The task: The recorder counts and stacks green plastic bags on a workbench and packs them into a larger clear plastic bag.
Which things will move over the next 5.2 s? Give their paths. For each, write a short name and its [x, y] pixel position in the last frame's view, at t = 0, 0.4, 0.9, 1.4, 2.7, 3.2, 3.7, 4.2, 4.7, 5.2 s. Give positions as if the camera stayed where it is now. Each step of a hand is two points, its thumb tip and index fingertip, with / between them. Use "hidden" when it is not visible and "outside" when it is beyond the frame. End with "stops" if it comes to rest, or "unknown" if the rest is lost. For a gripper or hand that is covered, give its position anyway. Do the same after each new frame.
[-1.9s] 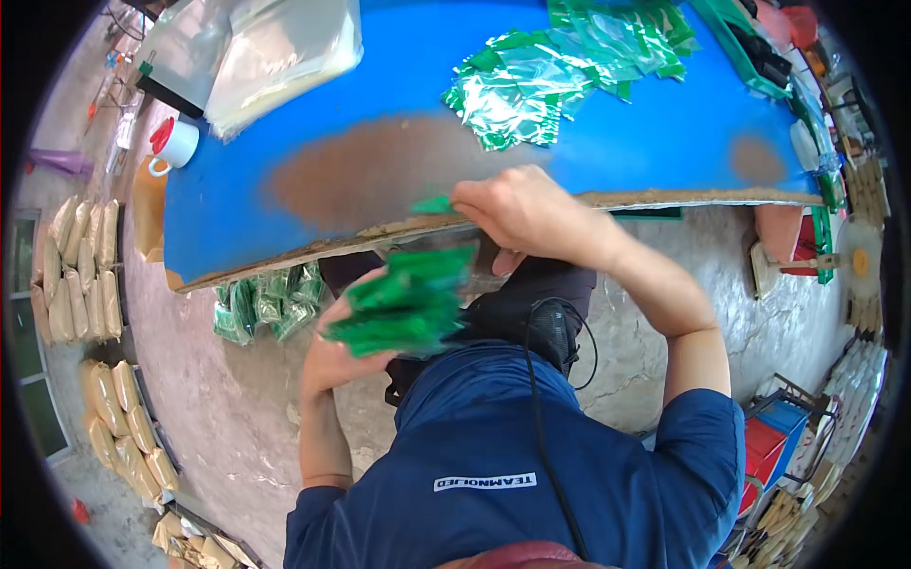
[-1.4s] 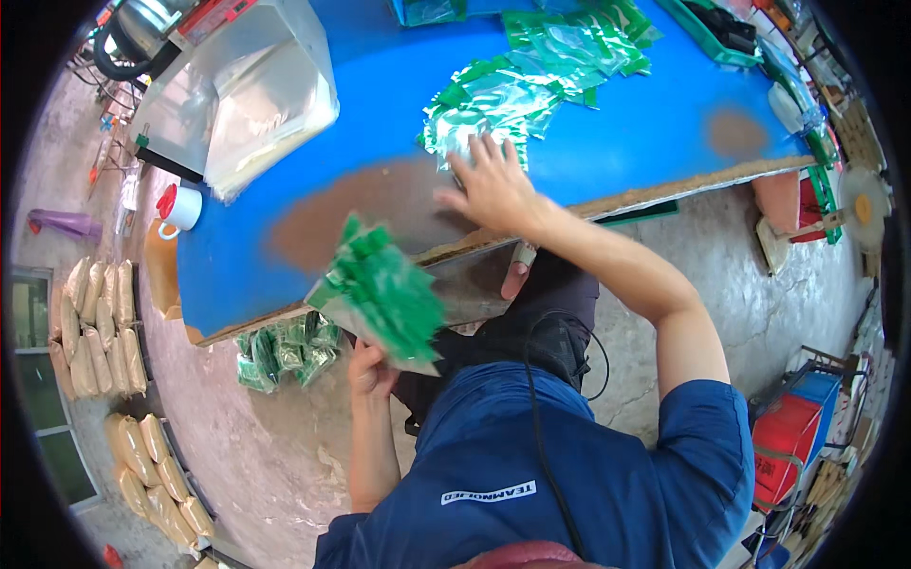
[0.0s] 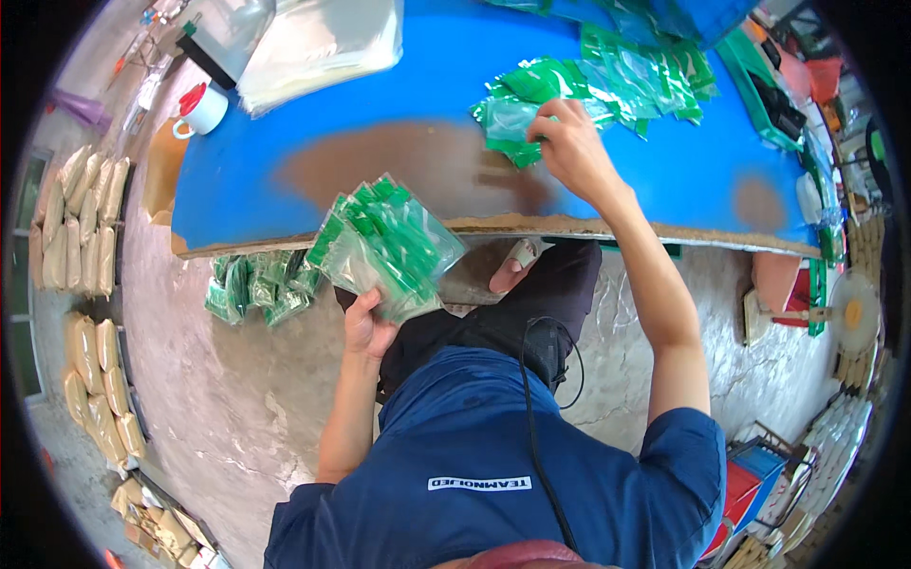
stack of green plastic bags: [384, 249] [395, 249] [375, 171] [391, 162] [405, 151] [413, 141] [368, 157] [368, 157] [350, 153] [397, 149]
small green plastic bag: [512, 131] [492, 232] hidden hidden hidden hidden hidden hidden hidden hidden
small green plastic bag: hidden hidden hidden hidden hidden hidden [556, 80] [610, 74] [614, 95] [614, 95]
left hand: [371, 293]/[383, 261] [364, 297]/[393, 254] [375, 237]/[367, 190] [411, 217]/[393, 155] [345, 144]/[352, 99] [412, 189]/[392, 152] [361, 206]/[339, 164] [359, 204]/[340, 162] [339, 199]/[325, 164] [390, 195]/[373, 145]
right hand: [551, 143]/[533, 135] [481, 208]/[481, 204] [444, 200]/[442, 133] [424, 209]/[451, 114] [418, 197]/[436, 136] [408, 162]/[408, 135] [534, 109]/[552, 75] [616, 75]/[622, 79] [508, 234]/[503, 196] [438, 194]/[490, 54]

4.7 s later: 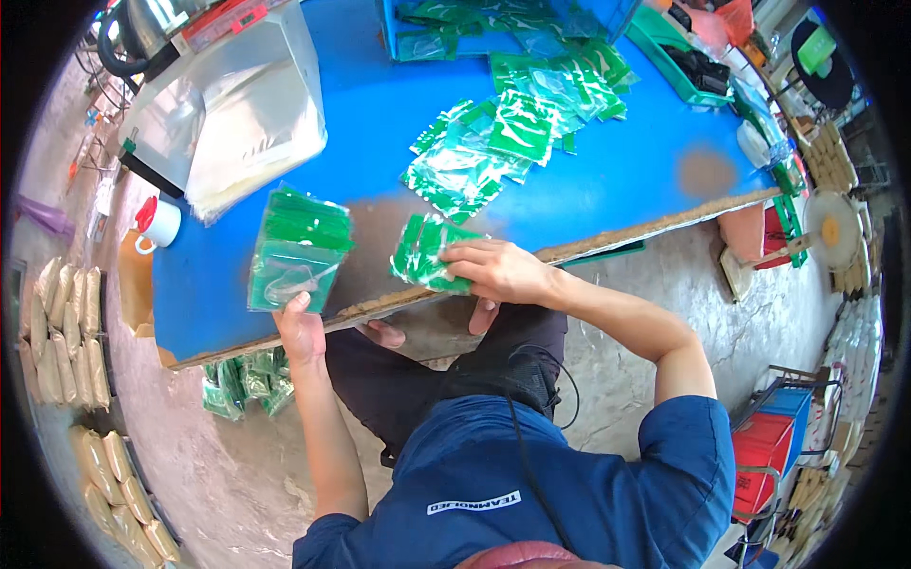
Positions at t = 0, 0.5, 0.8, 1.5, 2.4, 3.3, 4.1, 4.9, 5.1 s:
stack of green plastic bags: [299, 250] [338, 237] [352, 238] [369, 232] [373, 257] [422, 260] [414, 259] [349, 300] [344, 262]
large clear plastic bag: hidden hidden hidden hidden hidden [251, 143] [251, 139] [281, 258] [320, 258]
small green plastic bag: [522, 127] [522, 127] [522, 127] [556, 106] hidden hidden hidden hidden hidden
left hand: [300, 297]/[279, 265] [343, 283]/[316, 239] [359, 280]/[321, 231] [372, 272]/[334, 228] [354, 277]/[300, 226] [255, 155]/[239, 159] [221, 114]/[209, 121] [319, 202]/[292, 220] [366, 242]/[345, 259]
right hand: [461, 288]/[447, 255] [382, 276]/[392, 130] [400, 159]/[427, 125] [572, 95]/[579, 102] [370, 267]/[367, 218] [440, 225]/[423, 230] [438, 223]/[414, 230] [343, 259]/[325, 267] [337, 225]/[326, 235]

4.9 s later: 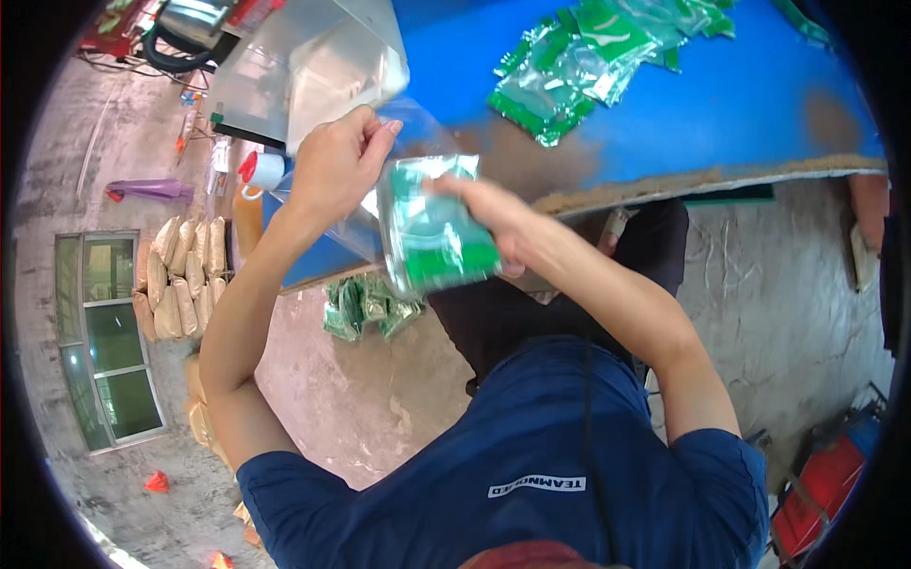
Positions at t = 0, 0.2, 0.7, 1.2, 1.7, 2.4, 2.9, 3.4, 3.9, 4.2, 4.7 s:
stack of green plastic bags: [438, 223] [434, 187] [422, 235] [475, 255] [455, 236] [459, 205] [433, 204] [424, 192] [425, 185] [425, 185] [392, 187]
large clear plastic bag: [363, 185] [395, 182] [415, 222] [481, 237] [470, 220] [481, 228] [467, 217] [456, 220] [429, 232] [435, 227] [356, 217]
left hand: [397, 130]/[373, 149] [440, 165]/[421, 183] [529, 160]/[521, 147] [608, 186]/[595, 176] [349, 227]/[385, 206] [387, 217]/[408, 205] [356, 234]/[380, 211] [373, 223]/[383, 213] [328, 198]/[325, 191] [328, 205]/[329, 193] [321, 252]/[314, 243]
right hand: [428, 183]/[414, 191] [421, 150]/[415, 160] [386, 211]/[395, 147] [453, 216]/[444, 206] [409, 211]/[415, 212] [491, 140]/[448, 174] [440, 166]/[412, 180] [449, 165]/[446, 189] [502, 313]/[498, 313] [558, 239]/[545, 224] [434, 131]/[436, 121]

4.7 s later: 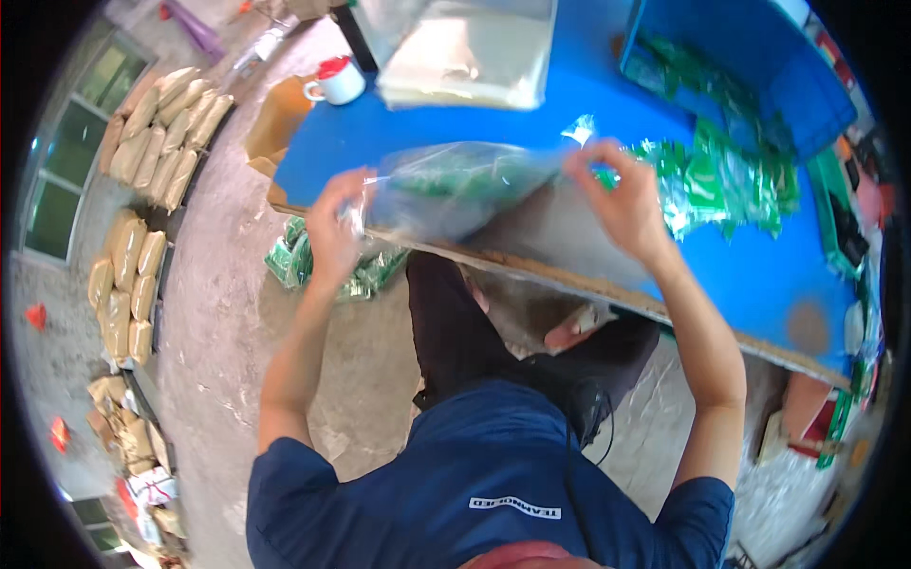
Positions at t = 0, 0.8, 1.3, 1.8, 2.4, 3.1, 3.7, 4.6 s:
stack of green plastic bags: [463, 178] [465, 129] [465, 188] [481, 180] [440, 155] [441, 144] stops
large clear plastic bag: [455, 189] [461, 78] [477, 219] [494, 225] [431, 198] [425, 182] stops
stack of green plastic bags: hidden hidden hidden hidden hidden [580, 274] [556, 273] [543, 282]
left hand: [371, 195]/[369, 181] [311, 100]/[334, 86] [494, 202]/[498, 164] [513, 182]/[527, 165] [451, 176]/[476, 148] [575, 300]/[580, 285] [563, 297]/[563, 285] [551, 296]/[556, 283]
right hand: [571, 169]/[576, 162] [590, 98]/[588, 95] [600, 271]/[601, 264] [704, 170]/[733, 160] [628, 248]/[657, 205] [611, 285]/[605, 283] [610, 292]/[607, 273] [581, 268]/[573, 245]

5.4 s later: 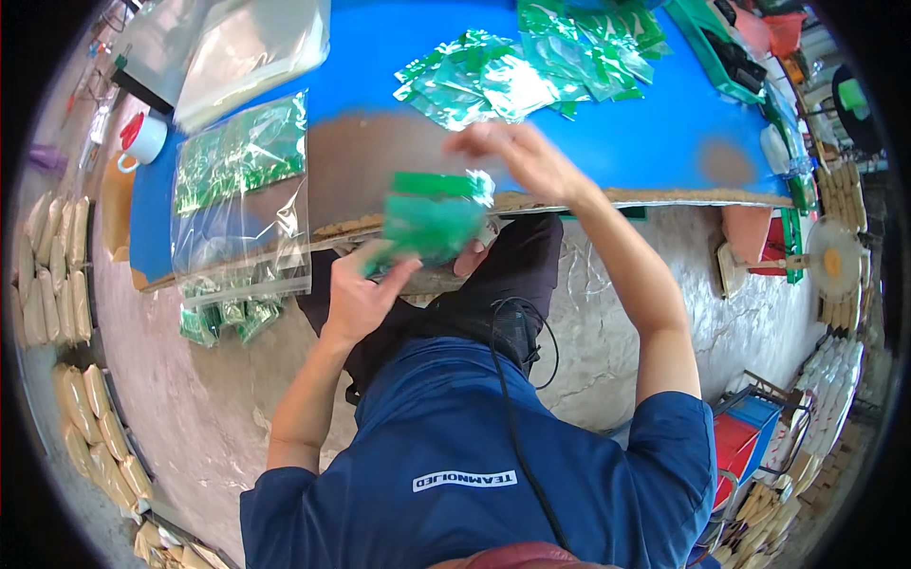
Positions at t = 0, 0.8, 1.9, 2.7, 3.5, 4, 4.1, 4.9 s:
stack of green plastic bags: [431, 220] [396, 230] [395, 232] [378, 242] [376, 243] [391, 225] [397, 230] [393, 233]
loose pile of green plastic bags: [474, 81] [474, 81] [474, 81] [463, 108] [464, 103] [464, 103] [463, 109] [449, 103]
left hand: [411, 273]/[406, 251] [407, 254]/[396, 231] [401, 262]/[400, 238] [383, 269]/[384, 246] [388, 275]/[386, 246] [404, 251]/[406, 229] [401, 262]/[405, 236] [401, 267]/[399, 238]
right hand: [475, 150]/[468, 145] [412, 169]/[391, 165] [471, 164]/[465, 135] [444, 218]/[434, 158] [412, 193]/[425, 152] [467, 171]/[458, 152] [483, 164]/[482, 134] [469, 198]/[468, 168]

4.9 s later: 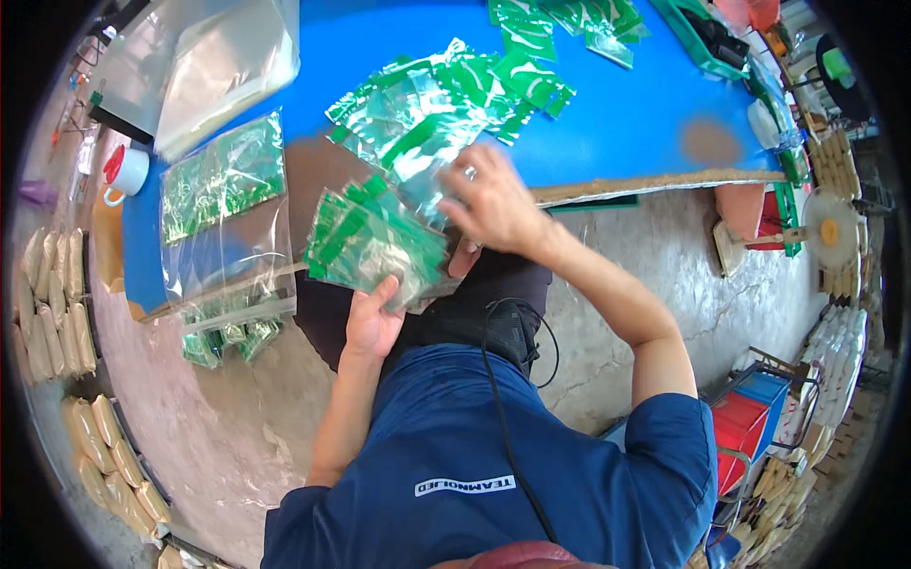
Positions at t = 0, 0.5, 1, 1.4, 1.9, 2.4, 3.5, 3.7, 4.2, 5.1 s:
stack of green plastic bags: [377, 246] [371, 255] [354, 249] [365, 246] [356, 246] [346, 254] [348, 267] [369, 263] [342, 259] [353, 261]
small green plastic bag: hidden hidden [529, 49] [494, 92] [371, 235] hidden hidden hidden hidden hidden
left hand: [387, 280]/[383, 250] [380, 288]/[377, 257] [362, 287]/[358, 256] [375, 282]/[371, 249] [368, 271]/[381, 247] [358, 283]/[353, 253] [351, 302]/[355, 269] [370, 300]/[378, 269] [348, 300]/[349, 263] [358, 289]/[358, 258]
right hand: [447, 204]/[443, 173] [500, 96]/[514, 71] [525, 51]/[525, 50] [490, 92]/[513, 72] [387, 266]/[386, 250] [394, 214]/[392, 198] [446, 134]/[462, 106] [446, 177]/[449, 154] [402, 196]/[403, 172] [401, 242]/[380, 227]

